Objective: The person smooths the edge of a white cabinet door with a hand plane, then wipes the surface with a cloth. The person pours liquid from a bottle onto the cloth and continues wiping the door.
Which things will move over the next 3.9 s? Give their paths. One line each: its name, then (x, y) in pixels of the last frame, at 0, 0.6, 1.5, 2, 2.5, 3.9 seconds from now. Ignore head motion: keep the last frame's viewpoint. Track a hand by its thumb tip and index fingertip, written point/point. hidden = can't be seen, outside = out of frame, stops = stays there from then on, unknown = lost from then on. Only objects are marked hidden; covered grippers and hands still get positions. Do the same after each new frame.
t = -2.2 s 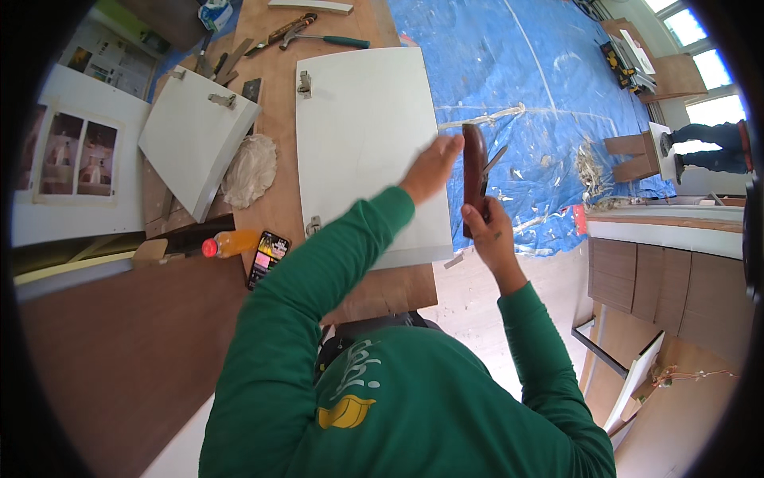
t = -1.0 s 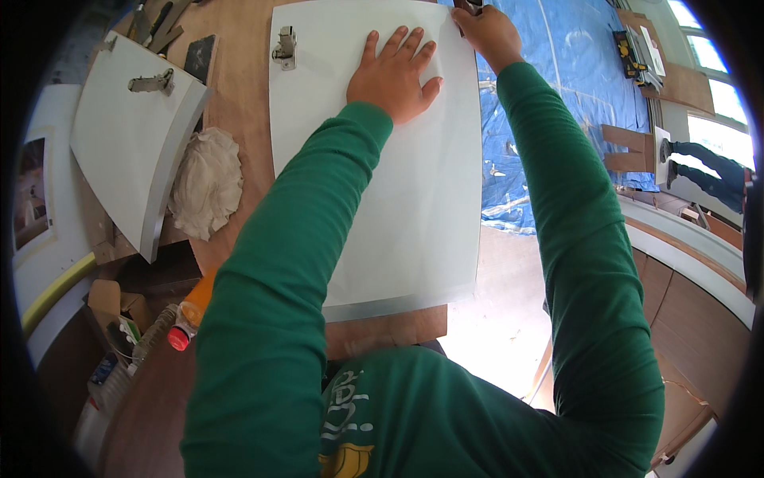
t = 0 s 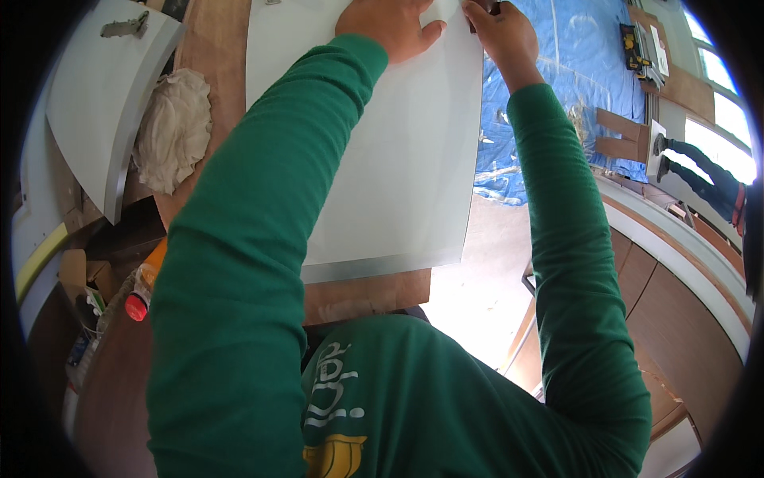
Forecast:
wooden hand plane: (480, 10) (489, 79) outside outside outside outside
right hand: (473, 5)/(489, 20) (469, 117)/(491, 126) outside outside outside/(492, 9) outside

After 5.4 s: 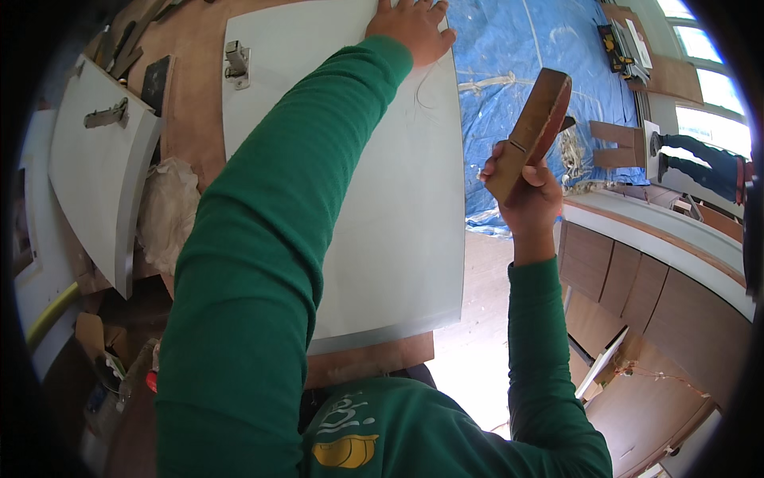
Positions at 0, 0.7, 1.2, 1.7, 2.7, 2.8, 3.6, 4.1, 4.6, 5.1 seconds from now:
wooden hand plane: (529, 134) (460, 38) (461, 42) (460, 49) (470, 38) (471, 38) (460, 47) (472, 123) (479, 48) (464, 43)
left hand: (449, 31)/(437, 3) outside outside outside stops
right hand: (538, 161)/(510, 132) (440, 6)/(468, 20) (439, 7)/(475, 13) (440, 20)/(478, 27) (453, 27)/(480, 28) (449, 21)/(476, 25) (439, 21)/(468, 24) (459, 127)/(480, 127) (464, 39)/(485, 47) (434, 2)/(467, 6)

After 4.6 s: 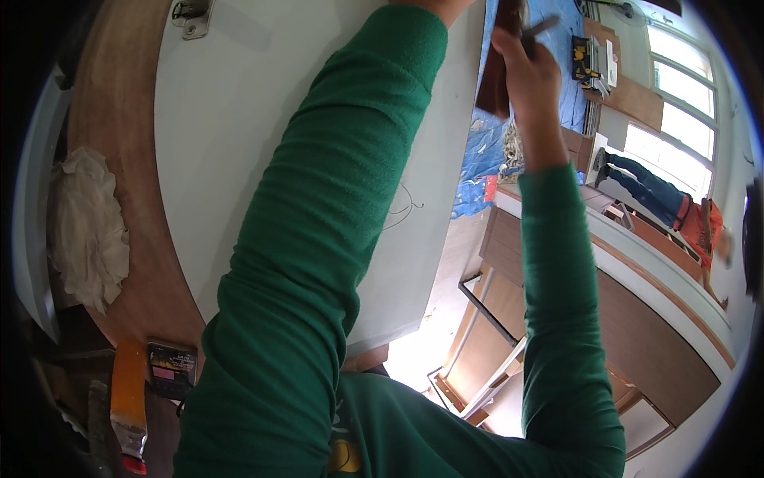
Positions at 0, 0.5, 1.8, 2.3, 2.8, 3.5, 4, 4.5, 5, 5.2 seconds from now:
wooden hand plane: (503, 50) (483, 37) (466, 181) (447, 251) (464, 336) (466, 342) (482, 348) (481, 360) (480, 356) (477, 366)
right hand: (494, 37)/(504, 48) outside (446, 189)/(469, 187) (430, 269)/(450, 256) (460, 343)/(463, 328) (465, 347)/(465, 339) (492, 349)/(480, 342) (486, 368)/(477, 351) (472, 386)/(480, 362) (472, 388)/(490, 371)

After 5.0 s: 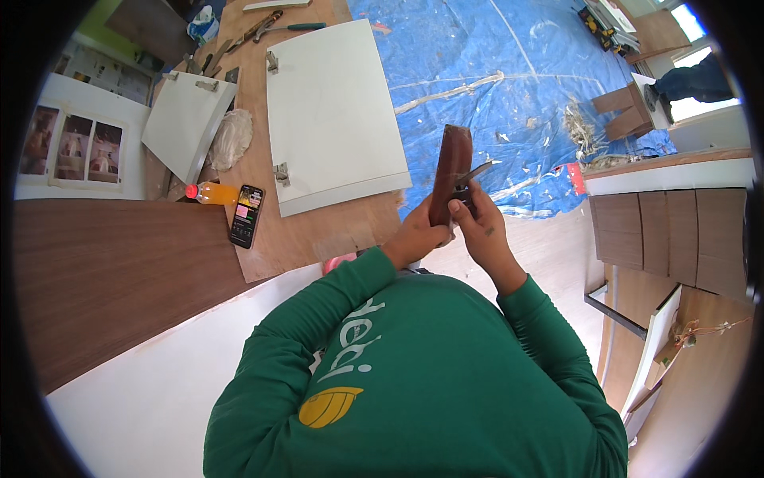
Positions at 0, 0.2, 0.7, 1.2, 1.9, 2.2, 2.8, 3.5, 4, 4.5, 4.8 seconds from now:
wooden hand plane: (451, 177) (445, 181) (433, 178) (425, 180) (472, 202) (483, 198) (488, 202) (460, 177) (438, 179) (466, 184) (455, 179)
left hand: (451, 236)/(458, 202) (440, 234)/(448, 194) (429, 234)/(436, 203) (422, 233)/(431, 202) (437, 228)/(445, 177) (445, 222)/(451, 194) (449, 217)/(451, 216) (454, 241)/(455, 205) (440, 235)/(451, 215) (449, 240)/(454, 230) (449, 230)/(452, 222)
right hand: (449, 205)/(456, 185) (450, 207)/(461, 182) (444, 220)/(441, 204) (531, 189)/(539, 176) (467, 225)/(450, 202) (483, 213)/(459, 191) (481, 226)/(460, 195) (469, 196)/(463, 197) (469, 223)/(460, 206) (478, 225)/(469, 212) (483, 248)/(480, 241)

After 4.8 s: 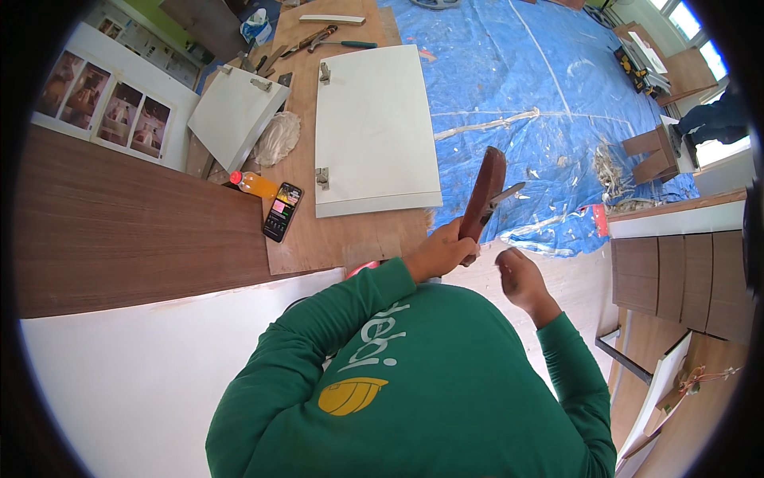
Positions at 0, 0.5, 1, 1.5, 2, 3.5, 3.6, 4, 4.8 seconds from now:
wooden hand plane: (482, 201) (501, 216) (495, 218) (473, 207) (317, 130) (298, 125) stops
crumpled off-white cloth: (277, 139) (277, 139) (277, 139) (277, 139) (277, 139) (277, 139) (278, 133) (289, 111) (471, 157)
left hand: (472, 248)/(475, 240) (485, 257)/(489, 247) (470, 258)/(473, 243) (468, 250)/(457, 241) (339, 163)/(327, 161) (289, 143)/(281, 146) (286, 145)/(279, 147) (275, 116)/(283, 113) (390, 136)/(387, 134)
right hand: (502, 270)/(500, 264) (503, 240)/(493, 246) (491, 241)/(484, 233) (517, 267)/(520, 278) (515, 323)/(518, 322) (499, 265)/(503, 263) (498, 264)/(502, 263) (504, 251)/(506, 252) (472, 156)/(472, 155)

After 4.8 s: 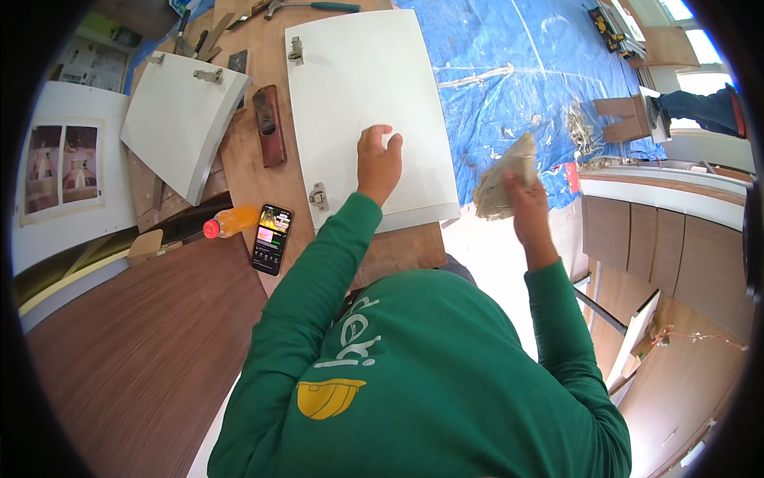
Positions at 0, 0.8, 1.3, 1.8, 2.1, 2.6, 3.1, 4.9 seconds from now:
crumpled off-white cloth: (505, 179) (452, 157) (437, 91) (442, 102) (450, 144) (441, 125) (454, 164) (450, 152)
left hand: (395, 136)/(388, 130) (400, 134)/(384, 110) unknown
right hand: (501, 172)/(497, 166) (443, 162)/(447, 150) (428, 84)/(432, 78) (434, 92)/(435, 84) (440, 129)/(442, 117) (436, 105)/(438, 102) (446, 141)/(447, 135) (442, 126)/(441, 122)

